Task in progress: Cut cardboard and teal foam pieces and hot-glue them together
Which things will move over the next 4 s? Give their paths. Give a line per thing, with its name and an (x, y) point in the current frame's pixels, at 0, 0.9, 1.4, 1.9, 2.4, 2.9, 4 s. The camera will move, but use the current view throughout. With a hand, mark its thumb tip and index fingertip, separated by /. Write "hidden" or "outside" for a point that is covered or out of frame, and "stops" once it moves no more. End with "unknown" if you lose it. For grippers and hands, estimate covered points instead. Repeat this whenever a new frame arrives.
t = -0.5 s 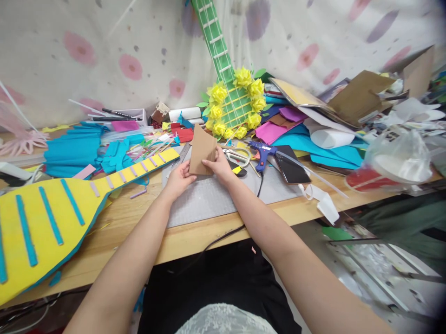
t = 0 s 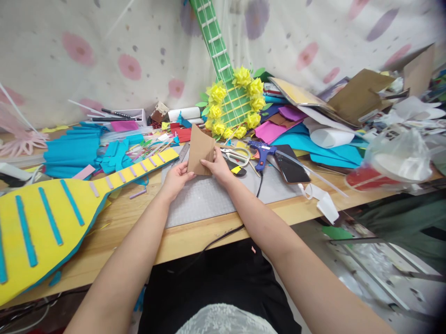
large brown cardboard piece: (201, 152) (201, 153) (201, 152) (199, 156) (197, 164) (195, 170) (199, 172)
left hand: (198, 173)/(197, 161) (199, 174)/(198, 161) (199, 175)/(198, 162) (195, 167)/(191, 170) (191, 173)/(187, 175) (190, 178)/(186, 179) (193, 180)/(185, 164)
right hand: (199, 160)/(207, 147) (199, 161)/(208, 148) (199, 162)/(207, 149) (195, 164)/(204, 149) (210, 149)/(218, 131) (205, 172)/(187, 160) (204, 175)/(195, 173)

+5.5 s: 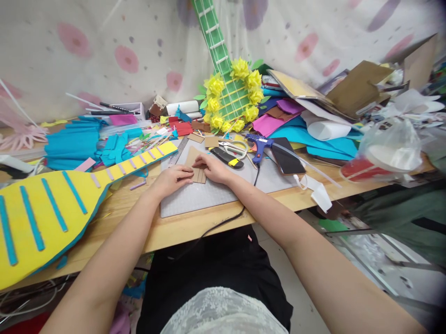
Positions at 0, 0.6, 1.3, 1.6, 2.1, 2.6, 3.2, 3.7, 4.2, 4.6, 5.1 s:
black and yellow utility knife: (227, 158) (227, 158) (227, 158) (227, 158) (220, 154) (221, 151) (203, 158) (202, 158) (195, 159) stops
left hand: (193, 181)/(195, 177) (179, 171)/(193, 167) (192, 175)/(198, 174) stops
right hand: (209, 171)/(196, 165) (198, 171)/(195, 165) (192, 180)/(191, 162) (201, 159)/(204, 146) (221, 160)/(222, 152) (214, 144)/(217, 151) (201, 165)/(199, 157) (196, 161)/(201, 158) (201, 163)/(199, 155) (199, 160)/(197, 157) (199, 161)/(196, 157)

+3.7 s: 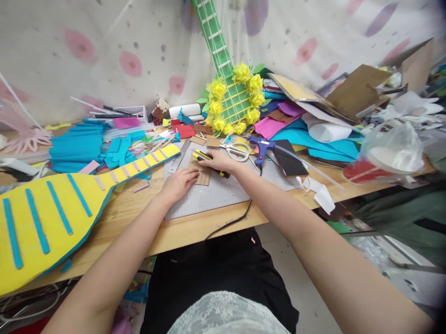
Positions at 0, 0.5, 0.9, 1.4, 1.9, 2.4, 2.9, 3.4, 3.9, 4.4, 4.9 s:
right hand: (199, 163)/(203, 160) (203, 165)/(202, 157) (202, 162)/(200, 159) (202, 163)/(199, 160) (204, 164)/(199, 159) (208, 164)/(204, 161) (213, 165)/(209, 161) (221, 167)/(213, 161) (210, 160)/(205, 154) (203, 164)/(200, 160) (207, 163)/(207, 161)

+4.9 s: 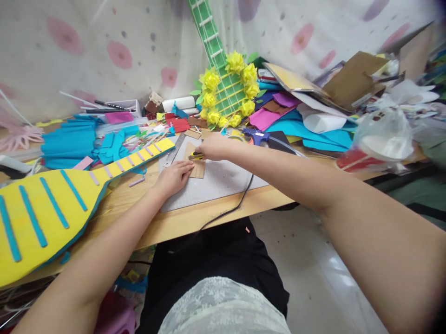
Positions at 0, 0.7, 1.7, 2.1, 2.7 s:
black and yellow utility knife: (198, 156) (212, 157) (219, 146) (211, 146) (196, 156)
right hand: (201, 156)/(201, 154) (218, 160)/(212, 155) (223, 147)/(218, 140) (214, 149)/(208, 142) (199, 157)/(193, 152)

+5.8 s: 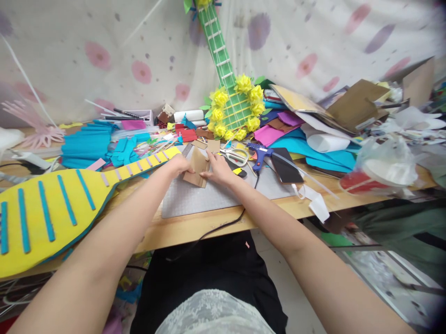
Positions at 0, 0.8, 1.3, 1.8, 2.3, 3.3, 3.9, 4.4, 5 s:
large brown cardboard piece: (197, 167) (191, 160) (194, 157) (182, 173) (182, 162) (197, 164) stops
tapered cardboard offcut: hidden hidden hidden hidden (205, 128) (225, 140) stops
right hand: (201, 174)/(206, 150) (198, 151)/(197, 148) (200, 144)/(200, 142) unknown

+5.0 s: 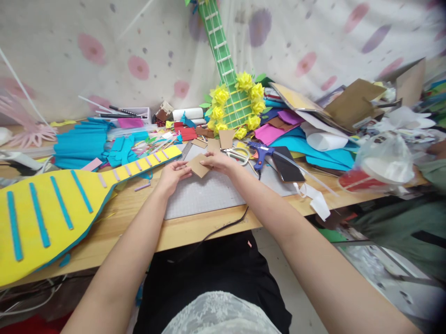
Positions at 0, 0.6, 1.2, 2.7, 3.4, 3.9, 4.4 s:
black and yellow utility knife: (228, 163) (228, 163) (228, 163) (228, 163) (224, 159) (207, 165) (205, 164)
left hand: (193, 168)/(189, 163) (192, 169)/(188, 163) (195, 168)/(190, 162) (201, 175)/(200, 172) stops
right hand: (199, 164)/(202, 158) (199, 164)/(201, 157) (198, 166)/(202, 159) (198, 171)/(196, 163) (225, 165)/(227, 153) (210, 165)/(207, 164) (208, 167)/(203, 164)

